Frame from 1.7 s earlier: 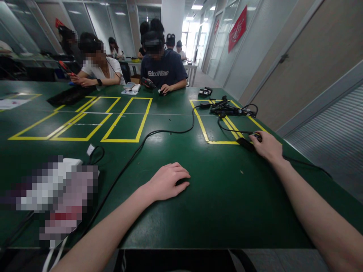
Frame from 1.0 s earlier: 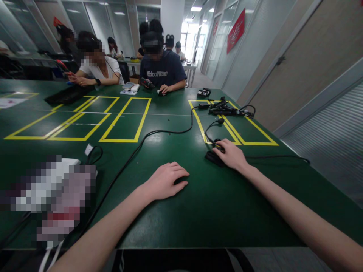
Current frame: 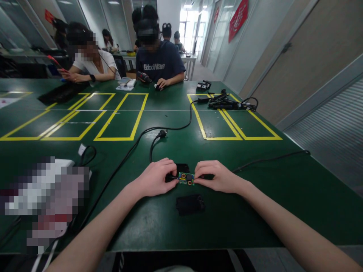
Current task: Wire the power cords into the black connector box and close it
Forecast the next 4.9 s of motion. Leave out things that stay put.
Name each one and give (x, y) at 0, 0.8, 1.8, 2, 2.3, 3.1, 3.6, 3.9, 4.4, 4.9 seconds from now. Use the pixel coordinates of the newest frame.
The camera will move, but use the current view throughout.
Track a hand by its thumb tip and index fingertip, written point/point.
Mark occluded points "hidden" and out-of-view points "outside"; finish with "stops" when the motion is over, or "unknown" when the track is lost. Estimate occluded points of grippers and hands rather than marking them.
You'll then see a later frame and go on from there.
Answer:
green circuit board with black power cords: (186, 179) (184, 170) (181, 171) (182, 171) (181, 170) (181, 167) (180, 166) (180, 170) (180, 177) (181, 173)
black connector box base: (190, 204) (185, 194) (181, 189) (181, 184) (181, 183) (183, 178) (180, 180) stops
black connector box lid: (180, 168) (180, 168) (180, 160) stops
left hand: (175, 180)/(172, 180) (174, 172)/(173, 172) (176, 182)/(183, 162) (177, 178)/(182, 164) (170, 170)/(175, 163) (175, 171)/(172, 164) (167, 168)/(167, 168) (164, 172)/(164, 171) (165, 180)/(163, 178) (166, 177)/(165, 176)
right hand: (193, 181)/(196, 183) (186, 206)/(192, 195) (192, 172)/(190, 172) (192, 171)/(190, 171) (192, 171)/(190, 170) (192, 167)/(189, 167) (192, 164)/(190, 165) (192, 169)/(189, 169) (191, 173)/(187, 174) (192, 169)/(189, 171)

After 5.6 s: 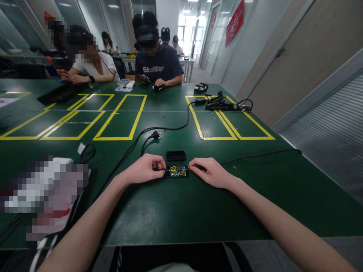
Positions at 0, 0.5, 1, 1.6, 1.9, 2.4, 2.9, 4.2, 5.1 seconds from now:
black connector box lid: (176, 156) (176, 156) (176, 156) (176, 156) (176, 160) (178, 161) (178, 161) (178, 162) (178, 170)
left hand: (165, 174)/(163, 175) (166, 175)/(164, 175) (170, 171)/(164, 174) (167, 171)/(168, 162) (167, 171)/(172, 165) (169, 171)/(173, 158) (169, 171)/(174, 159) (169, 172)/(174, 158) (166, 178)/(172, 169)
right hand: (190, 168)/(189, 172) (190, 167)/(190, 173) (188, 166)/(191, 170) (187, 165)/(182, 150) (186, 165)/(180, 164) (188, 166)/(182, 157) (187, 166)/(183, 159) (187, 165)/(183, 157) (184, 180)/(179, 169)

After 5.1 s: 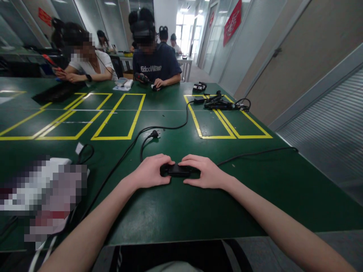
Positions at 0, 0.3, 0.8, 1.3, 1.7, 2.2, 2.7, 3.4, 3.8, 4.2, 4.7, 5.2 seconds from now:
black connector box base: (178, 175) (178, 171) (181, 175) (182, 174) (182, 172) (183, 174) (184, 170) (214, 136) (236, 128) (239, 133) (241, 133) (243, 138)
black connector box lid: (178, 168) (178, 165) (181, 171) (182, 169) (182, 168) (183, 170) (184, 166) (215, 133) (236, 126) (239, 131) (242, 130) hidden
left hand: (166, 177)/(172, 168) (172, 173)/(176, 165) (181, 180)/(179, 172) (181, 177)/(178, 172) (179, 177)/(181, 167) (179, 177)/(181, 168) (179, 173)/(182, 164) (176, 164)/(184, 152) (182, 178)/(185, 175) stops
right hand: (184, 179)/(179, 168) (182, 174)/(178, 165) (182, 179)/(180, 172) (183, 178)/(181, 170) (184, 175)/(182, 168) (185, 176)/(184, 170) (186, 174)/(186, 169) (217, 136)/(225, 140) (231, 127)/(240, 129) (235, 134)/(240, 133) (237, 135)/(242, 131) (248, 131)/(248, 130)

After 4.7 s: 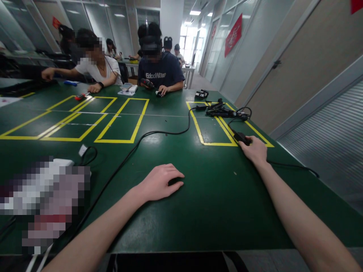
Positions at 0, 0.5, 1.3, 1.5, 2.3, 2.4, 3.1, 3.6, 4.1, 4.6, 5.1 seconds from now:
green circuit board with black power cords: hidden (247, 141) (248, 141) (241, 142) (186, 180) (186, 179) (186, 178) (184, 178) (183, 177) (182, 174) (182, 174)
black connector box base: (243, 141) (244, 146) (242, 144) (235, 144) (188, 192) (188, 192) (185, 194) (186, 195) (185, 194) (185, 187) (185, 187)
black connector box lid: (243, 138) hidden hidden hidden hidden hidden (180, 165) (181, 164) stops
left hand: (182, 183)/(185, 181) (182, 184)/(185, 181) (183, 184)/(185, 182) (182, 184)/(185, 182) (182, 188)/(187, 172) (181, 188)/(187, 171) (182, 199)/(187, 172) (182, 187)/(187, 165) (170, 178)/(175, 177) (171, 176)/(177, 170) (174, 177)/(178, 168)
right hand: (239, 142)/(243, 139) (250, 139)/(250, 138) (242, 142)/(246, 140) (233, 144)/(237, 141) (189, 186)/(183, 176) (190, 183)/(187, 175) (189, 184)/(196, 178) (186, 181)/(187, 175) (187, 187)/(180, 170) (187, 180)/(182, 170) (187, 179)/(183, 168)

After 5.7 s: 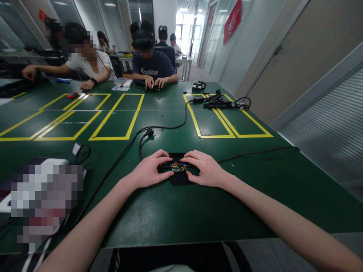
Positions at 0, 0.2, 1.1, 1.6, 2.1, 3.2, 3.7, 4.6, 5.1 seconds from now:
green circuit board with black power cords: (179, 168) (179, 167) (180, 173) (181, 176) (181, 177) (179, 171) stops
left hand: (172, 173)/(174, 163) (171, 170)/(174, 161) (163, 170)/(162, 173) (162, 175)/(162, 177) (163, 176)/(162, 179) (163, 173)/(163, 173) (164, 173)/(163, 174) (172, 180)/(176, 161) (172, 180)/(177, 165)
right hand: (186, 172)/(179, 163) (189, 169)/(183, 163) (200, 169)/(201, 171) (198, 170)/(200, 172) (197, 172)/(199, 173) (193, 172)/(190, 170) (191, 175)/(192, 173) (187, 163)/(181, 158) (189, 165)/(182, 156)

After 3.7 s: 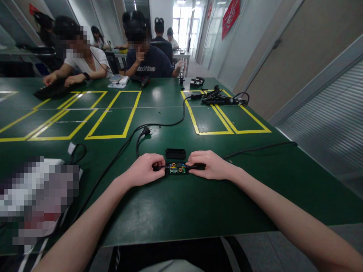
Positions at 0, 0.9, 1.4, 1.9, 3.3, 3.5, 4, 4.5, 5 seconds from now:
black connector box lid: (176, 153) (176, 154) (178, 157) (178, 158) (178, 165) stops
left hand: (162, 170)/(161, 172) (171, 178)/(174, 158) (170, 178)/(175, 163) (170, 176)/(178, 152) (169, 173)/(173, 168) (170, 172)/(171, 169) (176, 173)/(178, 161) (177, 172)/(182, 160) (179, 174)/(183, 159)
right hand: (189, 172)/(190, 170) (186, 160)/(180, 155) (187, 162)/(180, 153) (186, 162)/(181, 155) (183, 173)/(178, 164) stops

